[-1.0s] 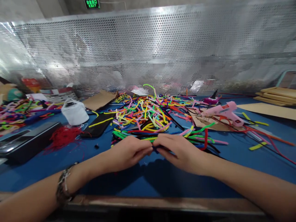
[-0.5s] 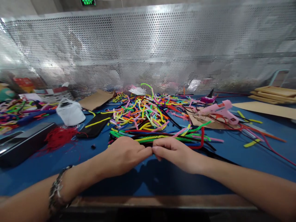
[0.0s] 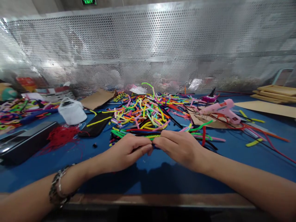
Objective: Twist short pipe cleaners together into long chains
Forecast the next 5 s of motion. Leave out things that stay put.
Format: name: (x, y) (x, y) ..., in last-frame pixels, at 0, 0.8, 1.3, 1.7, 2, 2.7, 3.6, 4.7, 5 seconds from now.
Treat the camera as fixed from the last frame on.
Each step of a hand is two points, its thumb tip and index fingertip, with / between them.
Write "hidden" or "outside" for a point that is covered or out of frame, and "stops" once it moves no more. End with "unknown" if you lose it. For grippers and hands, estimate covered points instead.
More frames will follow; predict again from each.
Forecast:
dark blue pipe cleaner chain: (153, 146) (153, 146) (153, 147) (152, 146) (153, 147) (155, 156) (153, 150) (154, 152) (152, 155)
left hand: (151, 148)/(146, 158) (150, 149)/(146, 156) (153, 149)/(147, 161) (147, 148)/(145, 149) (150, 148)/(142, 159) (148, 156)/(146, 160) (147, 150)/(147, 151) (146, 151)/(147, 155) (150, 155)/(143, 168)
right hand: (160, 144)/(156, 148) (155, 148)/(165, 162) (161, 148)/(156, 149) (154, 145)/(159, 156) (156, 149)/(158, 155) (153, 152)/(164, 166) (154, 150)/(157, 157) (154, 151)/(162, 165) (158, 154)/(159, 160)

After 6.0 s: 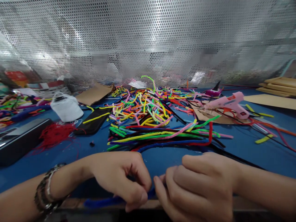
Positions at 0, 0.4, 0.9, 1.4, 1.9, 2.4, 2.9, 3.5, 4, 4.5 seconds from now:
dark blue pipe cleaner chain: (151, 194) (155, 189) (156, 167) (157, 166) (157, 165) (157, 172) (156, 153) (156, 163) (158, 163) (159, 164)
left hand: (146, 200)/(123, 206) (139, 191)/(129, 191) (154, 169)/(140, 178) (164, 169)/outside (163, 167)/(151, 195) (163, 174)/(144, 199) (156, 156)/(145, 168) (159, 161)/(142, 187) (159, 164)/(143, 180) (158, 165)/(142, 173)
right hand: (162, 209)/(152, 187) (164, 196)/(160, 183) (156, 164)/(171, 177) (169, 176)/(156, 168) (165, 195)/(158, 176) (166, 192)/(161, 180) (162, 152)/(159, 157) (165, 166)/(158, 161) (165, 161)/(173, 171) (162, 166)/(174, 168)

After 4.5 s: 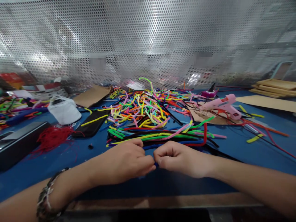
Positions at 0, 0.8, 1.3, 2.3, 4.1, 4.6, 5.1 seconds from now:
dark blue pipe cleaner chain: (156, 165) (155, 148) (146, 126) (159, 143) (157, 149) stops
left hand: (155, 165)/(140, 173) (155, 152)/(145, 148) (111, 119)/(105, 126) (138, 142)/(141, 144) (139, 152)/(143, 154) (144, 151)/(144, 153) (144, 151)/(143, 153)
right hand: (159, 166)/(170, 168) (160, 148)/(167, 153) (178, 120)/(175, 128) (161, 65)/(163, 72) (162, 86)/(163, 86) (159, 91)/(160, 91) (163, 85)/(164, 86)

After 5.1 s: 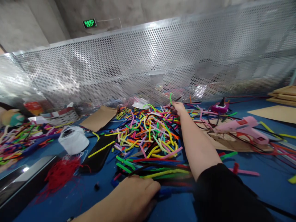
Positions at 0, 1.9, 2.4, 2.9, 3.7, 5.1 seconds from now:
long bright blue pipe cleaner: hidden hidden (168, 84) (158, 53) (143, 69) (189, 215)
left hand: (156, 196)/(155, 197) (153, 199)/(156, 199) (154, 197)/(156, 198) (152, 201)/(157, 197) (148, 161)/(141, 136) outside/(149, 192)
right hand: (168, 104)/(169, 103) (166, 95)/(166, 94) (175, 69)/(171, 72) (181, 24)/(171, 28) (170, 20)/(168, 16) (228, 206)/(209, 174)

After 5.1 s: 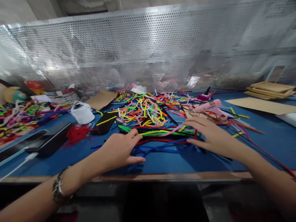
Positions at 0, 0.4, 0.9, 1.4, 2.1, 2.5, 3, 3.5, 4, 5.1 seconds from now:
bundle of long multicolored pipe cleaners: (162, 136) (155, 137) (155, 141) (152, 143) (156, 145) (156, 140) (159, 140) (158, 137) stops
short dark blue pipe cleaner: (96, 147) (96, 147) (96, 147) (96, 147) (110, 122) hidden hidden hidden hidden hidden
left hand: (144, 161)/(142, 139) (142, 148)/(141, 130) (142, 149)/(143, 130) (136, 153)/(135, 143) (118, 126)/(118, 128) (144, 148)/(145, 126) (147, 149)/(144, 139) (151, 151)/(152, 133) (139, 125)/(141, 121) (135, 122)/(139, 121)
right hand: (185, 140)/(180, 128) (165, 149)/(158, 129) (165, 145)/(163, 142) (166, 143)/(161, 142) (167, 143)/(162, 143) (165, 144)/(159, 140) (168, 139)/(163, 136) (139, 123)/(137, 125) (145, 102)/(145, 103) unknown

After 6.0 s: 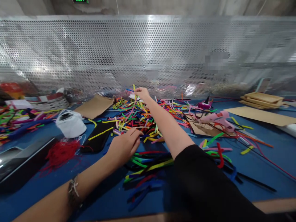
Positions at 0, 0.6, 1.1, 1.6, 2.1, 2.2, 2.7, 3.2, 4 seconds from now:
short bright blue pipe cleaner: (131, 91) (142, 90) (137, 96) hidden hidden hidden hidden hidden hidden
short blue pipe cleaner: hidden hidden hidden hidden (124, 92) (130, 90) (145, 79) (151, 130) (168, 140)
short dark blue pipe cleaner: hidden hidden hidden hidden hidden hidden (143, 138) (115, 157) (140, 174)
left hand: (137, 138)/(141, 136) (138, 136)/(140, 134) (140, 140)/(140, 139) (137, 141)/(136, 144) (139, 142)/(139, 143) (139, 142)/(139, 143) (139, 139)/(139, 140) (142, 129)/(147, 131) (172, 144)/(165, 151)
right hand: (131, 93)/(132, 92) (144, 90)/(143, 89) (135, 97)/(136, 95) (109, 115)/(109, 113) (121, 90)/(122, 89) (125, 86)/(126, 86) (147, 83)/(141, 87) (159, 133)/(154, 129) (177, 143)/(165, 139)

